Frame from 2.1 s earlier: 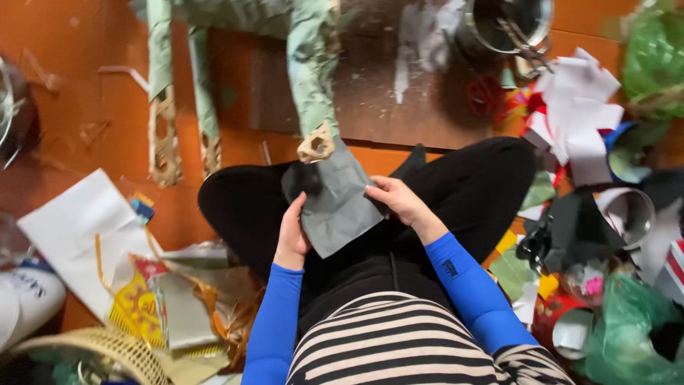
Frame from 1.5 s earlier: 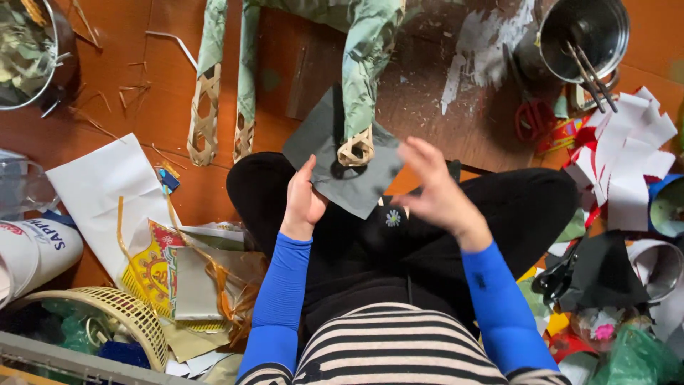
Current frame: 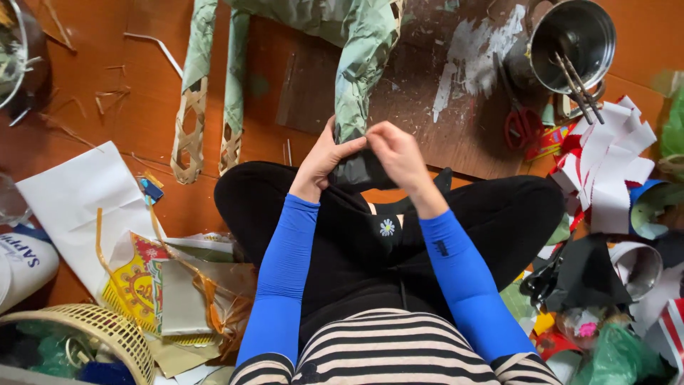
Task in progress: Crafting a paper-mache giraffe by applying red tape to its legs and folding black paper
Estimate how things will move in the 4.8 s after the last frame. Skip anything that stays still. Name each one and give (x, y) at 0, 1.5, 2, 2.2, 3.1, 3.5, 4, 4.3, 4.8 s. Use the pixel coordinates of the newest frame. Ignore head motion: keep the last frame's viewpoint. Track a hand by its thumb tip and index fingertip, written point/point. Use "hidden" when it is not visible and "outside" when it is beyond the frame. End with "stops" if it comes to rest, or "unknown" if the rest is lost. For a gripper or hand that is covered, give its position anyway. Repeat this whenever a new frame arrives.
green paper-covered woven giraffe figure: (310, 16) (294, 0) (297, 6) (290, 9) (326, 12) stops
black paper sheet: (361, 169) (340, 166) (345, 177) (340, 175) (369, 148) stops
red paper strip with white back: (609, 160) (609, 160) (609, 160) (609, 160) (634, 156) (437, 208) (411, 240) (416, 229) (594, 301)
left hand: (367, 140)/(345, 110) (319, 135)/(326, 140) (316, 150)/(323, 147) (310, 147)/(313, 153) (211, 145)/(235, 141) (395, 209)/(399, 197) (416, 219)/(425, 189) (425, 218)/(417, 175) (449, 264)/(461, 253)
right hand: (371, 139)/(366, 136) (319, 135)/(331, 114) (363, 121)/(370, 83) (497, 146)/(504, 136) (605, 184)/(602, 185) (422, 261)/(423, 259) (456, 206)/(459, 198) (450, 225)/(450, 222) outside

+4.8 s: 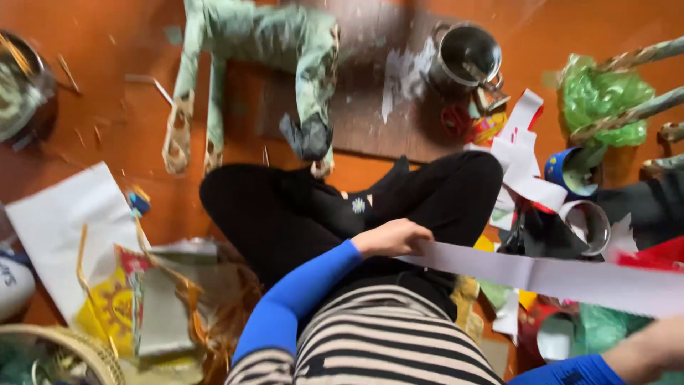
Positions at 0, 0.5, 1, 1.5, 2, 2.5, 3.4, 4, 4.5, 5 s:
green paper-covered woven giraffe figure: (262, 37) (262, 37) (262, 37) (262, 37) (262, 37) (262, 37) (262, 37) (262, 37) (295, 58) (282, 64)
red paper strip with white back: (556, 278) (489, 281) (421, 205) (480, 110) (477, 102) (413, 157) (402, 149) (409, 154) (407, 156) (398, 162)
red paper strip with white back: hidden (383, 250) (391, 216) (414, 207) (422, 212) stops
left hand: (420, 257)/(430, 246) (385, 247)/(389, 233) (358, 219)/(363, 207) (352, 215)/(359, 209) (341, 192)/(340, 184) (316, 183)/(321, 171) (319, 152)/(315, 153) (320, 166)/(300, 153) (349, 164)/(330, 153) (347, 163)/(330, 166)
right hand: (664, 285)/(673, 275) (398, 252)/(399, 234) (415, 177)/(411, 172) (478, 73)/(483, 71) (487, 84)/(480, 62) (343, 176)/(330, 165) (355, 172)/(357, 175) (350, 168)/(355, 167) (347, 177)/(353, 174) (339, 154)/(345, 138)

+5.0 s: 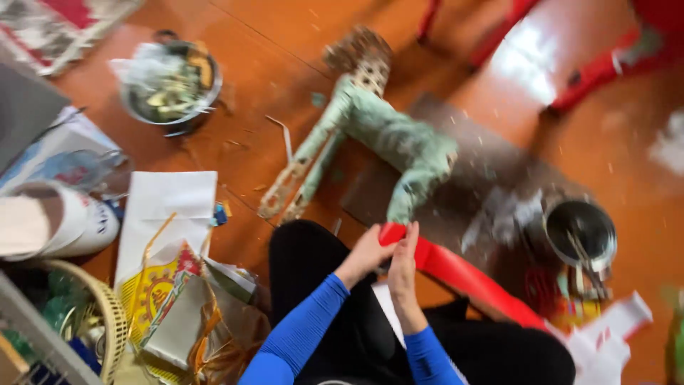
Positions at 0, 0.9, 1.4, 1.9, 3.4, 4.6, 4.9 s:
green paper-covered woven giraffe figure: (390, 137) (387, 135) (394, 142) (387, 140) (392, 152) (397, 150) (394, 146)
red paper strip with white back: (460, 273) (430, 261) (402, 229) (396, 230) (416, 227) (392, 244) (391, 237)
left hand: (408, 248)/(390, 241) (384, 226)/(360, 191) (449, 257)/(477, 227) (410, 255)/(394, 231) (445, 250)/(458, 223) (415, 244)/(394, 209) (400, 199)/(391, 171)
right hand: (405, 239)/(417, 224) (404, 215)/(388, 219) (399, 247)/(407, 231) (438, 248)/(434, 246) (411, 242)/(417, 236) (408, 206)/(392, 221) (408, 204)/(404, 214)

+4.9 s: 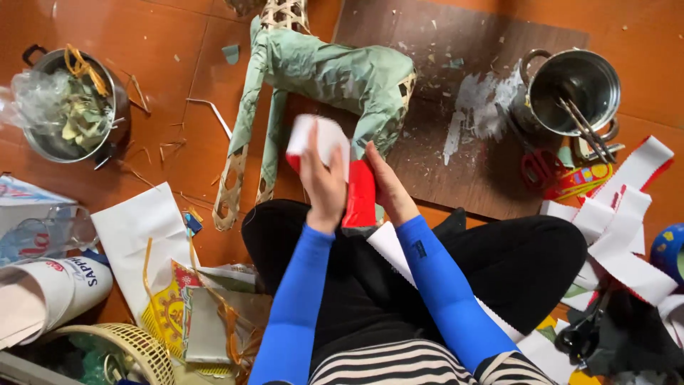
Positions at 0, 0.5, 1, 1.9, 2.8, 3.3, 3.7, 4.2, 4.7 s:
green paper-covered woven giraffe figure: (326, 77) (326, 66) (324, 65) (327, 76) (282, 77) (285, 74) (320, 75) (321, 76) (327, 75)
black paper sheet: (358, 231) (359, 221) (351, 227) (358, 234) (337, 228) (345, 223) (353, 230) (361, 233) (361, 235)
red paper strip with white back: (356, 187) (386, 150) (374, 158) (364, 181) (341, 202) (348, 196) (360, 181) (365, 187) (365, 188)
thin glue stick: (584, 130) (584, 130) (584, 130) (584, 130) (536, 116) (511, 110) (455, 131) (364, 165) (381, 152)
left hand: (347, 146)/(321, 122) (384, 150)/(352, 117) (383, 167)/(353, 134) (385, 175)/(354, 134) (349, 137)/(336, 107) (348, 131)/(348, 114) (345, 131)/(349, 113) (325, 127)/(344, 121) (334, 137)/(340, 117)
right hand: (365, 140)/(367, 150) (392, 143)/(387, 152) (426, 152)/(429, 158) (378, 110)/(363, 136) (539, 133)/(545, 126) (513, 140)/(519, 126) (481, 166)/(479, 147) (404, 191)/(388, 177) (419, 184)/(403, 167)

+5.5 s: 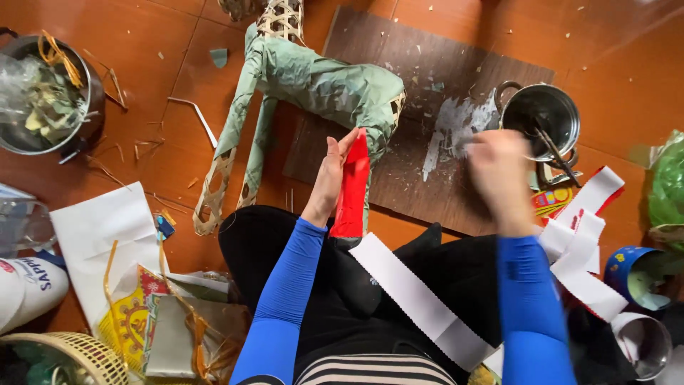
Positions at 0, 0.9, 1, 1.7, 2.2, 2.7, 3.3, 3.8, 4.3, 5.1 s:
green paper-covered woven giraffe figure: (321, 88) (325, 82) (327, 82) (316, 86) (340, 55) (414, 84) (397, 71) (424, 84) (409, 104) (409, 104)
black paper sheet: (344, 243) (346, 235) (346, 236) (342, 241) (367, 206) (492, 222) (452, 205) (488, 215) (494, 245) (494, 245)
red paper strip with white back: (352, 187) (356, 190) (356, 183) (352, 183) (373, 140) (464, 152) (440, 145) (473, 157) (484, 176) (484, 176)
black paper sheet: (593, 342) (593, 342) (593, 342) (593, 342) (593, 342) (593, 342) (567, 336) (608, 300) (418, 288) (335, 247)
left hand: (329, 140)/(360, 131) (366, 140)/(372, 119) (353, 143)/(357, 121) (328, 219)/(320, 197) (220, 175)/(210, 162) (303, 220)/(294, 195) (293, 212)/(292, 202) (338, 235)/(335, 232) (388, 285)/(379, 258) (308, 243)/(329, 239)
right hand: (475, 152)/(475, 140) (367, 142)/(377, 143) (367, 143)/(381, 142) (370, 152)/(367, 127) (366, 183)/(374, 158) (473, 214)/(482, 196) (579, 353)/(576, 361) (546, 307)/(561, 304) (444, 260)/(442, 251) (374, 291)/(367, 251)

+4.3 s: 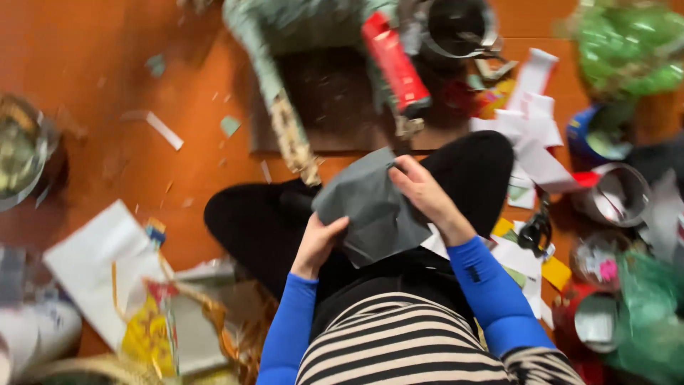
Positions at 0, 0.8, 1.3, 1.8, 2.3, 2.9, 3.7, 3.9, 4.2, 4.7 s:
green paper-covered woven giraffe figure: (305, 19) (305, 19) (305, 19) (294, 36) (297, 39) (298, 30) (301, 34) (305, 36) (308, 36) (321, 33)
black paper sheet: (417, 108) (417, 108) (417, 108) (400, 153) (405, 157) (409, 154) (413, 154) (418, 152) (418, 150) (436, 155)
red paper strip with white back: (393, 59) (393, 59) (393, 59) (381, 96) (385, 102) (389, 97) (393, 97) (398, 97) (398, 96) (417, 95)
black paper sheet: (371, 209) (284, 197) (281, 193) (275, 193) (289, 199) (291, 198) (300, 195) (299, 186) (302, 188) (313, 190)
left hand: (350, 221)/(338, 202) (262, 206)/(282, 196) (296, 205)/(275, 191) (287, 178)/(271, 173) (281, 172)/(264, 157) (281, 164)/(268, 147) (297, 165)/(289, 148) (300, 164)/(292, 150) (301, 166)/(293, 150) (327, 175)/(310, 154)
right hand: (389, 176)/(386, 170) (330, 224)/(306, 185) (289, 181)/(295, 179) (276, 173)/(280, 168) (290, 174)/(290, 169) (295, 159)/(292, 167) (318, 218)/(303, 206) (314, 189)/(302, 188) (326, 178)/(325, 173) (329, 166)/(328, 157)

